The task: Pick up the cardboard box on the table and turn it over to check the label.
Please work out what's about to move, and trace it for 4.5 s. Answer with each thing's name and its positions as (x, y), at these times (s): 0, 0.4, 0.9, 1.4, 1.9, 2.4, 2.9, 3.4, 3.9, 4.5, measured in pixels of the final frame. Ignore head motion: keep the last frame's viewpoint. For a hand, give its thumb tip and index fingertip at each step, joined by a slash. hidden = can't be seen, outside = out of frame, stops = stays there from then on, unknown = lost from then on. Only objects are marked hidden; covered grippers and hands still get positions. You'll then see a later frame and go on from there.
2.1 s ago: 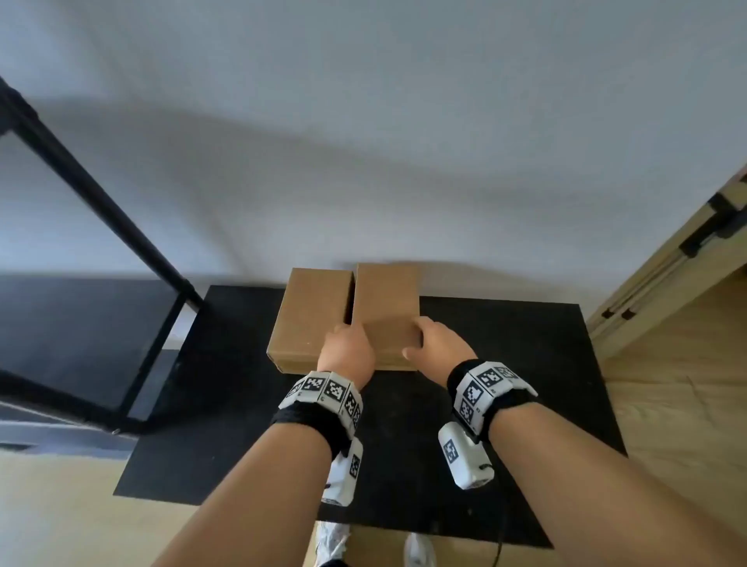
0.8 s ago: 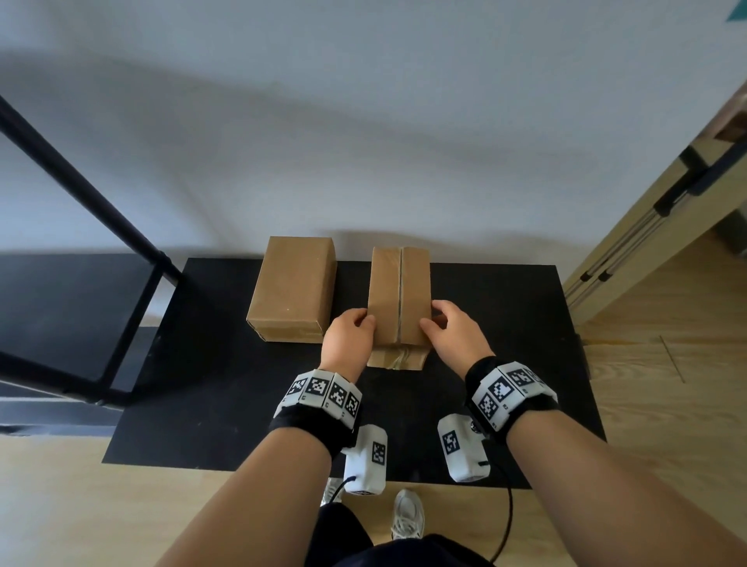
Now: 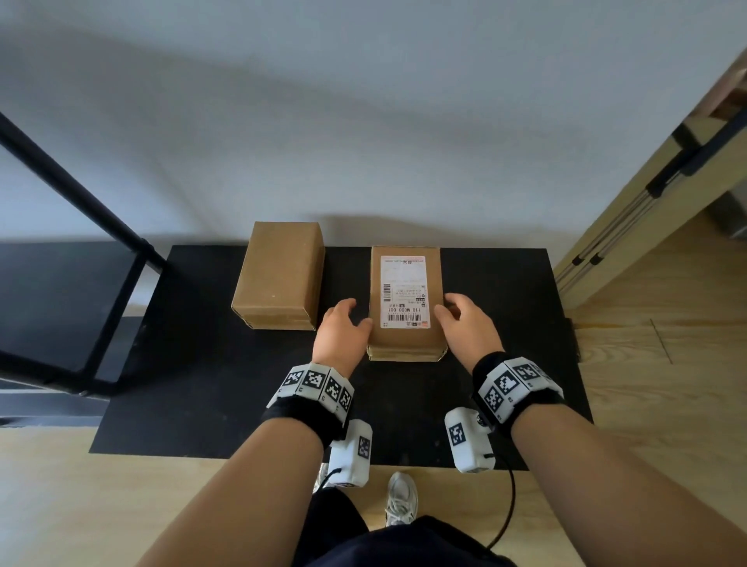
cardboard box with shipping label: (406, 303) (395, 306) (393, 329) (389, 336) (388, 332) (387, 227) (401, 71) outside outside (411, 18)
left hand: (369, 316)/(351, 294) (368, 317)/(349, 290) (372, 309)/(366, 274) (364, 306)/(350, 298) (366, 326)/(356, 348) (343, 224)/(343, 229) (322, 90)/(331, 85) (316, 81)/(303, 25) (298, 43)/(301, 2) (302, 18)/(309, 21)
right hand: (438, 304)/(446, 293) (410, 321)/(425, 291) (427, 305)/(411, 275) (440, 299)/(450, 274) (407, 321)/(417, 322) (420, 221)/(421, 214) (467, 70)/(462, 46) (492, 55)/outside (489, 22)/outside (502, 18)/(505, 1)

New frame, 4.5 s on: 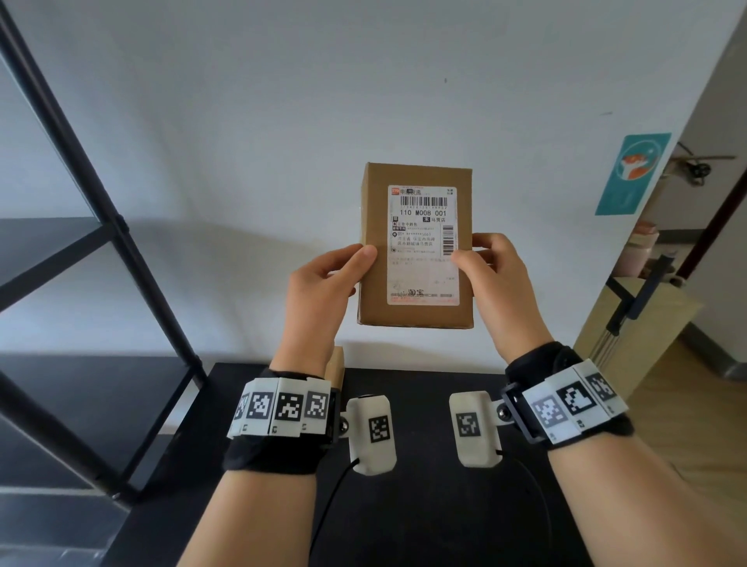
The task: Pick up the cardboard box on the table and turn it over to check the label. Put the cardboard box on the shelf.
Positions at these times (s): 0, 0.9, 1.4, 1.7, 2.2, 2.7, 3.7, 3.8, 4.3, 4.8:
cardboard box with shipping label: (417, 246) (377, 271) (230, 348) (70, 458) outside outside outside outside outside outside
left hand: (368, 247)/(367, 243) (335, 285)/(310, 266) (90, 421)/(83, 390) outside outside outside outside outside outside outside
right hand: (459, 248)/(461, 238) (408, 273)/(408, 250) (192, 366)/(205, 342) outside outside outside outside outside outside outside

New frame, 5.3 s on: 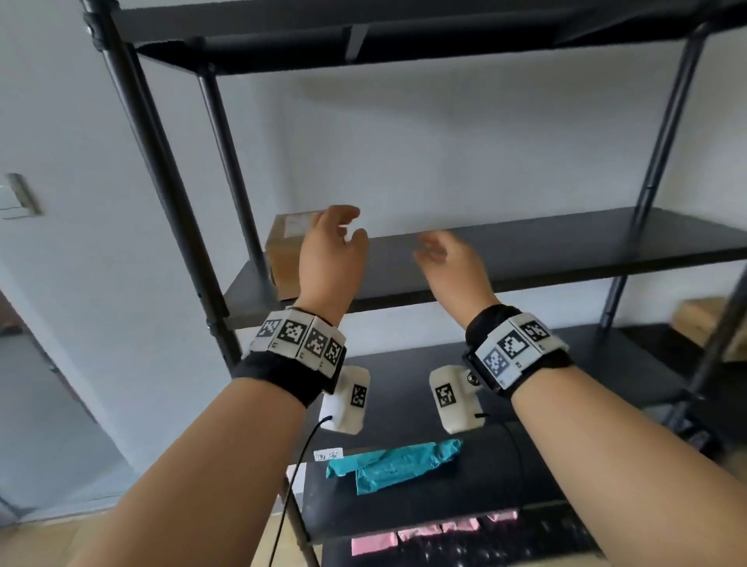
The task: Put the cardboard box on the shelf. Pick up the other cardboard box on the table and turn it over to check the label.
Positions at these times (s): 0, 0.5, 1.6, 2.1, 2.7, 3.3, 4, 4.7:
cardboard box with shipping label: (708, 325) (708, 325) (708, 325) (726, 333) (696, 346) (703, 355) (709, 364) (730, 369)
left hand: (356, 227)/(356, 207) (629, 282)/(643, 263) outside outside outside outside outside outside
right hand: (418, 250)/(418, 235) (705, 291)/(694, 275) outside outside outside outside outside outside

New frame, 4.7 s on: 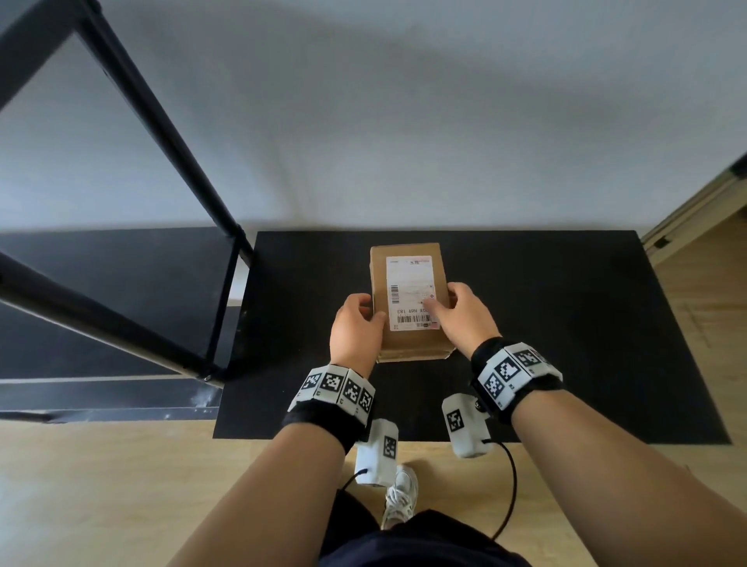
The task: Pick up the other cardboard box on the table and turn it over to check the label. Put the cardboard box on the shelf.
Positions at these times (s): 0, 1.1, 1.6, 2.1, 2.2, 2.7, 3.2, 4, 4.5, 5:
cardboard box with shipping label: (411, 300) (374, 303) (381, 273) (414, 140) (424, 116) (453, 19) (458, 3) (431, 44) (335, 162) (109, 511)
left hand: (378, 308)/(366, 292) (355, 302)/(333, 304) (350, 276)/(344, 276) (361, 163)/(347, 153) (363, 138)/(353, 127) (365, 87)/(349, 38) (367, 57)/(353, 16) (350, 66)/(340, 69) (267, 199)/(243, 165) outside/(31, 485)
right hand: (425, 296)/(442, 286) (405, 296)/(427, 273) (407, 275)/(408, 272) (455, 158)/(454, 141) (468, 133)/(467, 115) (500, 85)/(513, 20) (513, 60)/outside (496, 84)/(464, 72) (377, 150)/(399, 132) (112, 514)/(147, 456)

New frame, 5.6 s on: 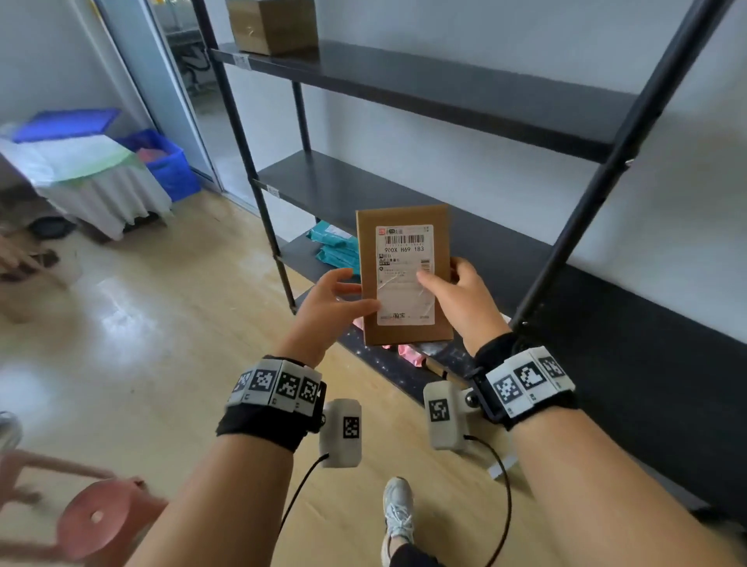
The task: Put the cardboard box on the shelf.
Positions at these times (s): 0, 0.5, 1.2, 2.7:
cardboard box with shipping label: (405, 276) (313, 207) (242, 176) (289, 150)
left hand: (378, 298)/(356, 271) (293, 224)/(285, 220) (227, 186)/(222, 183) (260, 162)/(266, 156)
right hand: (421, 265)/(427, 257) (324, 200)/(335, 202) (255, 173)/(274, 179) (290, 158)/(309, 159)

